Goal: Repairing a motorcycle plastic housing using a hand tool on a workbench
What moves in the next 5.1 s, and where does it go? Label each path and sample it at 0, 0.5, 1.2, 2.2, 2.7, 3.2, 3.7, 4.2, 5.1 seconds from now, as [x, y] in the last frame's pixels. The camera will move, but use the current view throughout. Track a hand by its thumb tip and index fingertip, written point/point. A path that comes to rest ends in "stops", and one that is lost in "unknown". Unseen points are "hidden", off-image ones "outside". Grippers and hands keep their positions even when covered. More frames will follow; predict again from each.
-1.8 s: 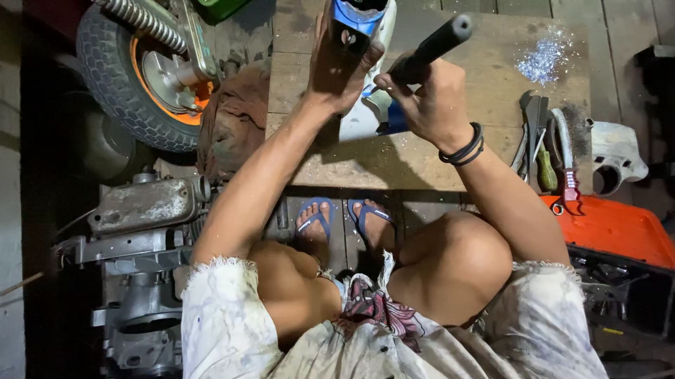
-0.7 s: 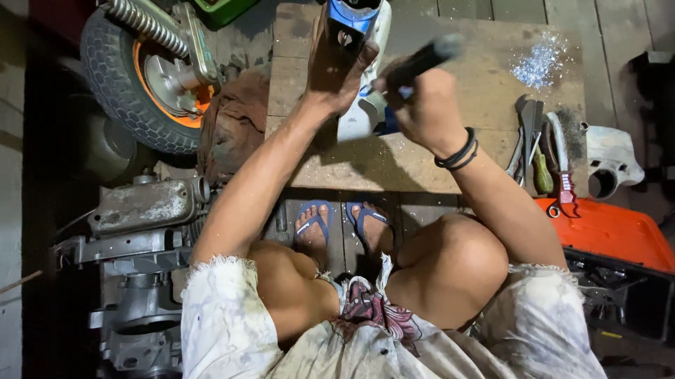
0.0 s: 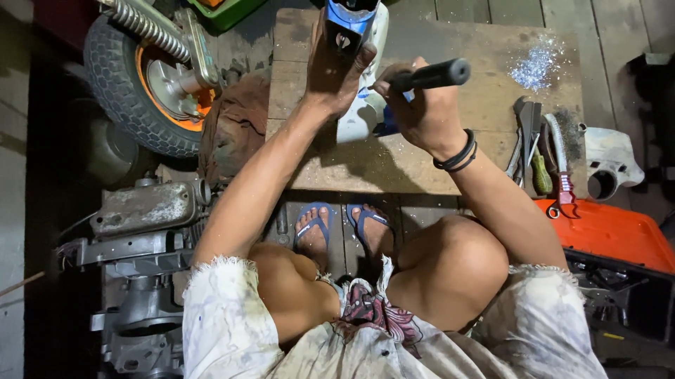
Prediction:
black-handled scraping tool: [418, 78] [414, 82] [418, 76] [425, 71] [420, 70] [427, 59] stops
left hand: [373, 47]/[345, 3] [373, 48]/[346, 7] [370, 46]/outside [368, 44]/[341, 0] [373, 50]/[345, 12] [370, 55]/[345, 6] [370, 54]/[341, 5] [373, 57]/[355, 20] [379, 55]/[364, 26]
right hand: [381, 83]/[387, 80] [377, 86]/[383, 83] [381, 76]/[386, 79] [383, 79]/[390, 77] [380, 78]/[388, 78] [386, 70]/[389, 83] [385, 73]/[392, 88] [387, 71]/[399, 90] [387, 74]/[398, 90]

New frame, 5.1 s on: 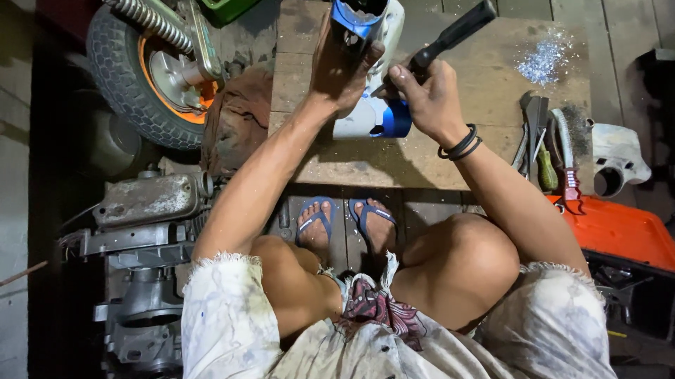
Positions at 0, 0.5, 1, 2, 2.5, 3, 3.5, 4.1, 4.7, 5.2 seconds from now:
blue and white motorcycle housing: [372, 67] [372, 69] [376, 68] [385, 71] [383, 70] [382, 67] [383, 68] [377, 63] [366, 61] [363, 65]
black-handled scraping tool: [432, 53] [433, 59] [437, 53] [443, 56] [441, 54] [439, 52] [442, 55] [435, 60] [434, 92] [427, 105]
left hand: [383, 46]/[367, 17] [370, 41]/[361, 7] [386, 52]/[362, 0] [401, 58]/[378, 1] [398, 57]/[374, 1] [392, 49]/[375, 5] [394, 56]/outside [389, 32]/[369, 21] [366, 37]/[362, 12] [365, 42]/[352, 6]
right hand: [390, 65]/[401, 83] [394, 68]/[401, 89] [396, 65]/[411, 82] [403, 66]/[419, 82] [402, 66]/[415, 80] [399, 62]/[411, 81] [401, 63]/[412, 84] [392, 68]/[398, 82] [395, 83]/[398, 74] [393, 99]/[386, 97]

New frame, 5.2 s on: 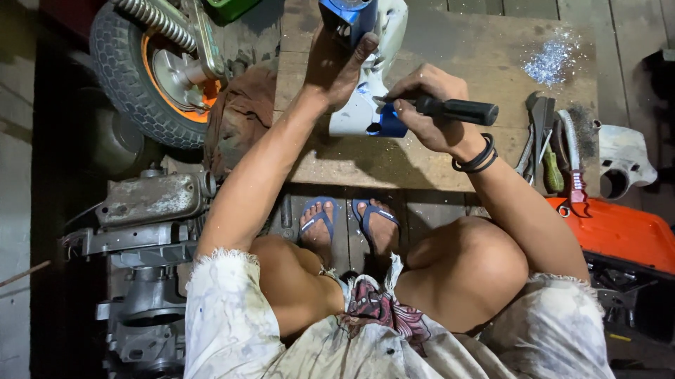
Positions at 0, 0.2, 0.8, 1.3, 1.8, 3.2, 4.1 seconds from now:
blue and white motorcycle housing: [370, 64] [369, 65] [367, 64] [369, 65] [366, 64] [361, 75] [370, 77]
black-handled scraping tool: [435, 106] [433, 107] [429, 117] [427, 117] [415, 123] [417, 106] [423, 111]
left hand: [372, 41]/[359, 4] [371, 44]/[364, 6] [367, 43]/[360, 15] [369, 45]/[367, 34] [365, 44]/[362, 33] [363, 55]/[358, 44] [380, 71]/[376, 38]
right hand: [400, 100]/[393, 98] [396, 100]/[396, 97] [400, 108]/[389, 111] [396, 108]/[384, 108] [384, 115]/[374, 109] [376, 102]/[376, 97] [390, 111]/[379, 110]

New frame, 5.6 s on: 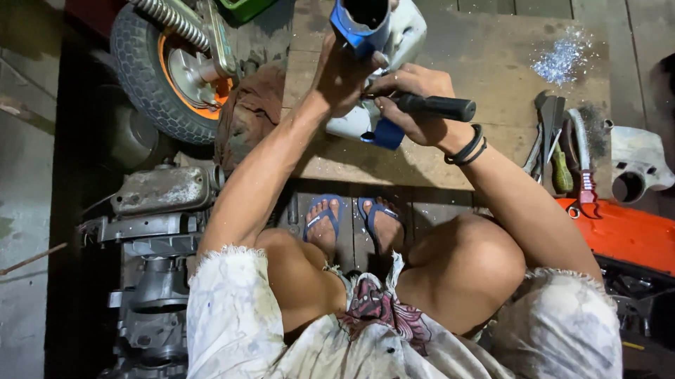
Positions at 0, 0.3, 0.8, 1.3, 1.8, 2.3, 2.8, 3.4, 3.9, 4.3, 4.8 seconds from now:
blue and white motorcycle housing: [373, 71] [373, 73] [368, 72] [369, 75] [370, 75] [371, 76] [370, 76] [365, 79] [363, 77] stops
left hand: [384, 56]/[384, 22] [383, 59]/[388, 10] [370, 63]/[379, 14] [376, 65]/[385, 11] [375, 63]/[386, 13] [376, 67]/[371, 54] [378, 66]/[382, 40] [375, 70]/[370, 46] [364, 71]/[363, 34] [365, 60]/[363, 47] [355, 83]/[367, 64]

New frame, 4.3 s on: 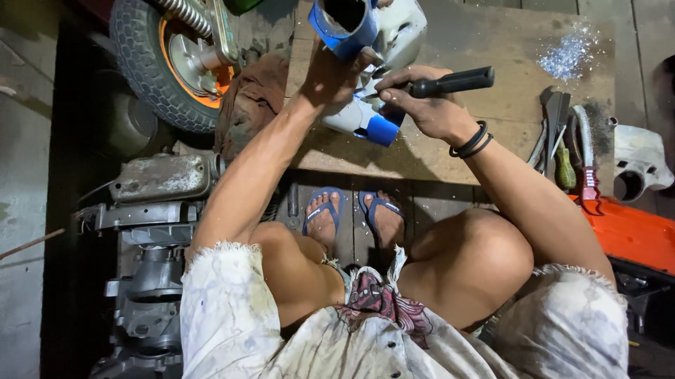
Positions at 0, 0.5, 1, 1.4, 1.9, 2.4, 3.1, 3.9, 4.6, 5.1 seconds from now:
blue and white motorcycle housing: [368, 66] [365, 66] [358, 69] [350, 72] [358, 74] [355, 70] [347, 68] [344, 66] [355, 67] [357, 61]
black-handled scraping tool: [427, 88] [429, 93] [416, 96] [409, 86] [414, 87] [417, 85] [411, 87] [405, 92] [407, 113] [408, 104]
left hand: [376, 48]/[373, 35] [362, 73]/[376, 53] [366, 52]/[367, 36] [354, 63]/[357, 53] [320, 119]/[325, 113] [357, 69]/[359, 74] [353, 59]/[353, 13] [351, 58]/[354, 8] [355, 78]/[362, 54] [359, 68]/[367, 48]
right hand: [383, 91]/[379, 87] [386, 91]/[382, 79] [374, 95]/[373, 89] [369, 88]/[371, 82] [371, 85]/[376, 86] [375, 85]/[382, 88] [370, 88]/[376, 89] [366, 98]/[369, 92] [373, 108]/[369, 103] [373, 100]/[365, 97]

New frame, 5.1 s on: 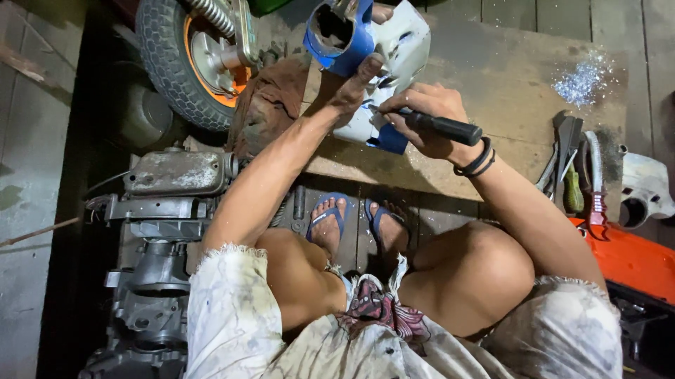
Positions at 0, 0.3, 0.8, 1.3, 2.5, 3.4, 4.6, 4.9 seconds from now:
blue and white motorcycle housing: [371, 73] [372, 72] [374, 69] [379, 63] [386, 74] [379, 72] [379, 62] [379, 63]
black-handled scraping tool: [424, 121] [422, 120] [416, 121] [418, 118] [443, 110] [428, 112] stops
left hand: [372, 79]/[382, 60] [379, 68]/[392, 55] [388, 56]/[390, 36] [389, 55]/[399, 29] [395, 70]/[395, 40] [386, 58]/[394, 47] [395, 46]/[398, 22] [391, 49]/[397, 29]
right hand: [390, 115]/[382, 111] [388, 113]/[380, 110] [390, 107]/[374, 109] [386, 102]/[391, 83] [400, 106]/[413, 98] [388, 105]/[390, 100] stops

